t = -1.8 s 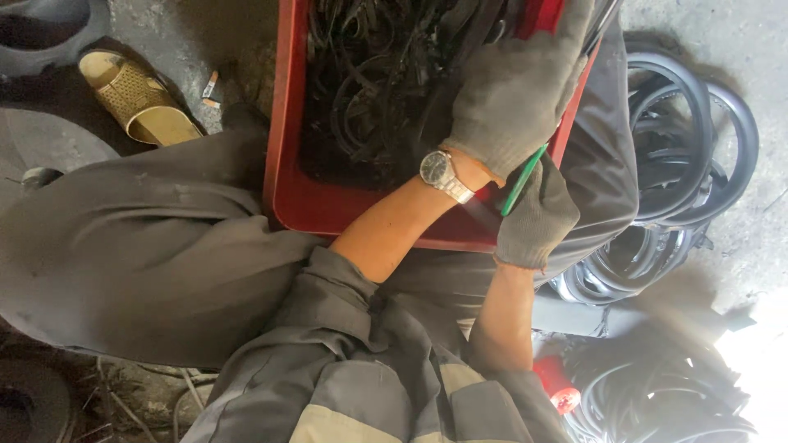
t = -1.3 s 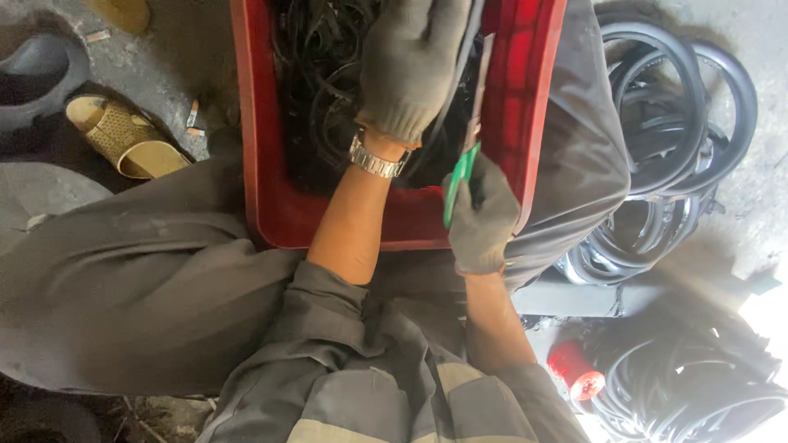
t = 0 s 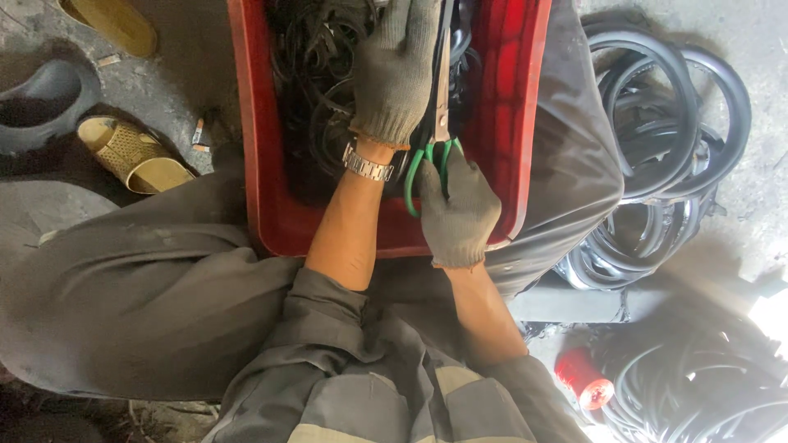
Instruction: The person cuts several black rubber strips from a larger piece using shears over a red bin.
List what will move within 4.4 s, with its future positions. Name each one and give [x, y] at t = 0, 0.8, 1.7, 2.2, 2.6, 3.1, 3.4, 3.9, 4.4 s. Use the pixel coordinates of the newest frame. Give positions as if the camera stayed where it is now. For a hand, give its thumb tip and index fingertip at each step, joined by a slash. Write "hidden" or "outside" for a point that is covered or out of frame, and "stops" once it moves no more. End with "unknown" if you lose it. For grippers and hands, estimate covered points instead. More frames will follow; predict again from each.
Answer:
green-handled shears: [441, 133] [456, 86] [458, 129] [458, 129] [458, 129] [460, 79] [445, 83] [455, 100] [512, 137]
black rubber ring: [438, 62] [395, 39] outside [434, 40] [308, 114] [327, 86] [316, 90] [327, 85] [393, 92]
left hand: [428, 11]/outside [397, 32]/outside outside [369, 19]/outside outside/[138, 48] [46, 115]/[240, 77] [162, 67]/[273, 18] [227, 14]/outside [302, 11]/[391, 26]
right hand: [427, 163]/[443, 147] [434, 113]/[467, 107] [732, 129]/[738, 101] [533, 59]/[535, 24] [556, 22]/[503, 65] [444, 71]/[445, 82] [423, 98]/[434, 89] [446, 128]/[448, 128] [484, 179]/[489, 149]

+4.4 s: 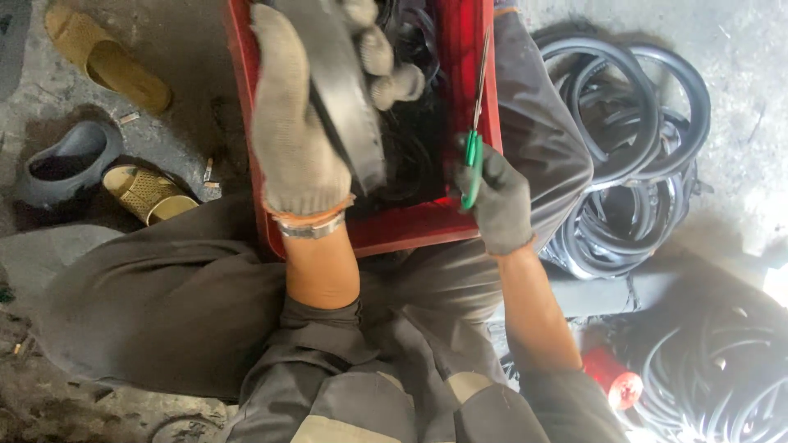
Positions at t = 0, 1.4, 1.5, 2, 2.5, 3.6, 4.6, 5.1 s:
green-handled shears: [475, 126] [406, 170] [405, 167] [398, 159] [414, 170] [399, 165] [387, 146] [382, 128]
black rubber ring: [341, 86] [362, 85] [366, 87] [361, 87] [367, 92] [370, 93] stops
left hand: [257, 30]/[331, 35] [308, 15]/[364, 25] [316, 24]/[368, 33] [317, 23]/[364, 36] [314, 33]/[356, 30] [332, 39]/[337, 26] [345, 42]/[348, 37] [329, 39]/[360, 40]
right hand: [460, 169]/[462, 142] [406, 208]/[424, 184] [405, 205]/[422, 184] [396, 195]/[416, 174] [421, 203]/[430, 183] [399, 200]/[417, 180] [391, 180]/[408, 161] [389, 166]/[401, 147]

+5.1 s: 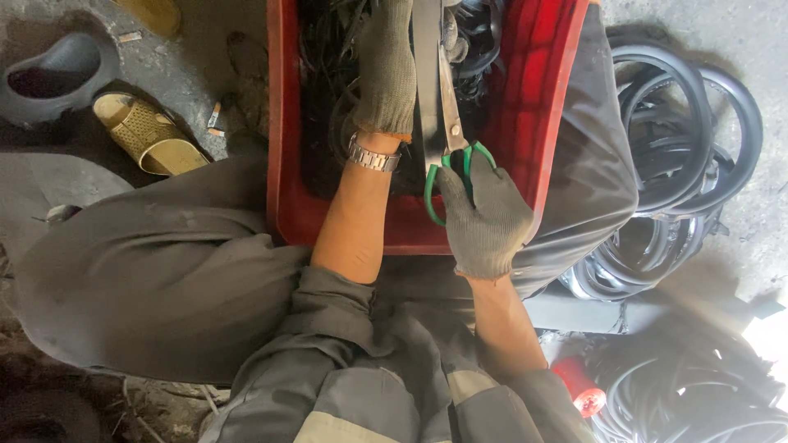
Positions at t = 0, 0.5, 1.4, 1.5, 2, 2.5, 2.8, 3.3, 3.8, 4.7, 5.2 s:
green-handled shears: [454, 133] [468, 107] [477, 161] [466, 171] [462, 176] [457, 164] [454, 149] [463, 117] [491, 48] [562, 145] [498, 181]
black rubber ring: [427, 74] [443, 73] [436, 81] [432, 83] [434, 84] [429, 80] [424, 75] [435, 78] [453, 77] [506, 107] [467, 78]
left hand: [393, 6]/[423, 13] [412, 8]/[442, 4] [402, 4]/[439, 11] outside/[437, 28] [418, 12]/[440, 15] outside/[430, 23] outside/[431, 21] [407, 15]/[437, 24] [436, 17]/outside outside/[548, 29] outside/[509, 26]
right hand: [442, 170]/[462, 154] [454, 146]/[475, 133] [476, 200]/[484, 184] [463, 207]/[477, 189] [454, 210]/[474, 193] [445, 199]/[471, 183] [442, 189]/[463, 169] [448, 164]/[476, 142] [480, 95]/[503, 82] [528, 193]/[547, 161] [492, 222]/[506, 197]

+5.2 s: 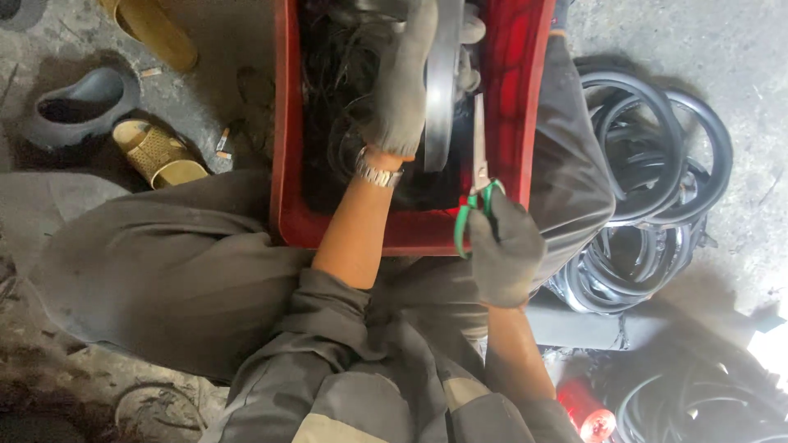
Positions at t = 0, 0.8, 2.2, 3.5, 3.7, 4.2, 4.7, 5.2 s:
green-handled shears: [480, 174] [457, 164] [470, 166] [469, 129] [471, 118] [489, 84] [492, 56] [498, 31]
black rubber ring: [441, 76] [438, 89] [450, 88] [447, 98] [450, 98] [461, 91] stops
left hand: [424, 3]/[474, 29] [422, 24]/[449, 46] [438, 36]/[465, 37] [428, 55]/[445, 38] [432, 51]/[454, 53] [445, 57]/[462, 42] [436, 73]/[448, 55] [442, 73]/[453, 61]
right hand: [477, 213]/[488, 188] [444, 195]/[464, 182] [459, 199]/[480, 179] [455, 161]/[482, 147] [458, 151]/[483, 140] [477, 121]/[496, 107] [477, 91]/[500, 82] [491, 51]/[509, 63]

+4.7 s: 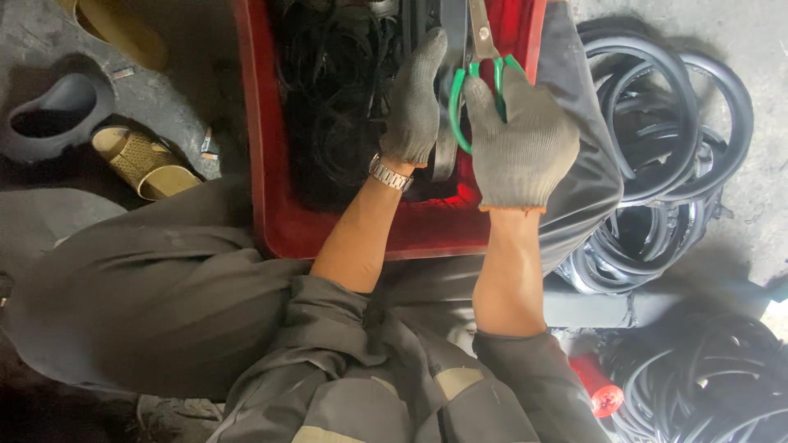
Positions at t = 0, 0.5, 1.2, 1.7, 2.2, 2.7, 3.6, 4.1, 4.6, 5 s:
green-handled shears: [484, 39] [490, 10] [460, 163] [478, 184] [469, 155] [468, 134] [497, 47] [500, 55] [487, 176] [485, 202]
black rubber ring: [448, 74] [451, 70] [424, 86] [458, 69] [451, 73] [448, 75] [458, 70] [467, 76] [443, 95] [459, 78]
left hand: [425, 54]/[438, 32] [432, 55]/[445, 39] outside/[444, 18] [440, 13]/[473, 7] outside/[476, 9] [424, 5]/[461, 31] [446, 34]/[468, 17] [438, 51]/[447, 17] outside/[465, 18] outside/[481, 18]
right hand: [469, 79]/[494, 68] [483, 34]/[504, 46] [452, 202]/[475, 177] [461, 212]/[488, 193] [451, 185]/[479, 174] [453, 167]/[479, 159] [484, 87]/[508, 73] [493, 93]/[510, 76] [481, 209]/[502, 183] [477, 228]/[499, 203]

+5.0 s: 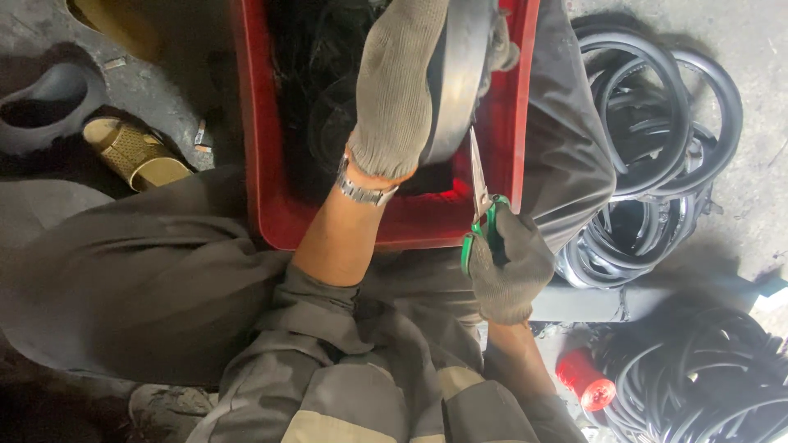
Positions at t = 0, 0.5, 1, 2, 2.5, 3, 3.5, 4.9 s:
green-handled shears: [481, 201] [457, 167] [454, 164] [466, 118] [483, 64] [483, 20] [451, 155] [461, 136]
black rubber ring: [458, 74] [432, 74] [432, 74] [441, 79] [451, 76] [445, 70] [420, 84] [435, 88]
left hand: outside/[482, 14] outside/[441, 29] [413, 4]/[448, 22] [416, 24]/[450, 30] [421, 23]/[463, 10] [421, 33]/[429, 6] outside/[429, 4] [418, 26]/[431, 8]
right hand: [473, 226]/[495, 202] [445, 200]/[466, 187] [440, 194]/[466, 178] [452, 156]/[480, 139] [469, 110]/[494, 89] [471, 63]/[496, 76] [444, 192]/[469, 170] [446, 171]/[473, 161]

